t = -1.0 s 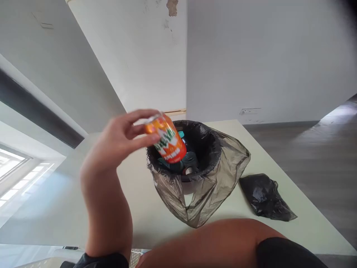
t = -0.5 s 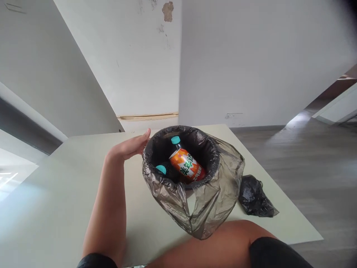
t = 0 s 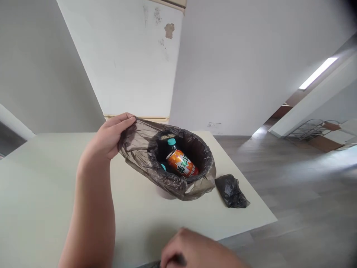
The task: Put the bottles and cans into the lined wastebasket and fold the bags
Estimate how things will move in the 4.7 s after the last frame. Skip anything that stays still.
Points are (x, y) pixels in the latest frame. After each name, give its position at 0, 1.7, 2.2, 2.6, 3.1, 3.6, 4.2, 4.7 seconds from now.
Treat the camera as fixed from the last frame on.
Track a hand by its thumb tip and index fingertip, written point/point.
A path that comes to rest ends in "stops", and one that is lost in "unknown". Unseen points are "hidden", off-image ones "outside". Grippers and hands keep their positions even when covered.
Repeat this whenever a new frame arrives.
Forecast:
translucent black bin liner bag: (170, 162) (182, 142) (178, 152) (184, 145) (180, 147) (182, 156) (182, 160) (182, 157)
left hand: (137, 118)/(136, 122) (93, 111)/(92, 107) (143, 145)/(141, 132) (119, 122)/(132, 128) (124, 101)/(138, 114) (176, 126)/(178, 126) (184, 132)/(186, 134) (190, 135)/(183, 144)
right hand: (173, 257)/(169, 267) (268, 112)/(269, 118) unknown

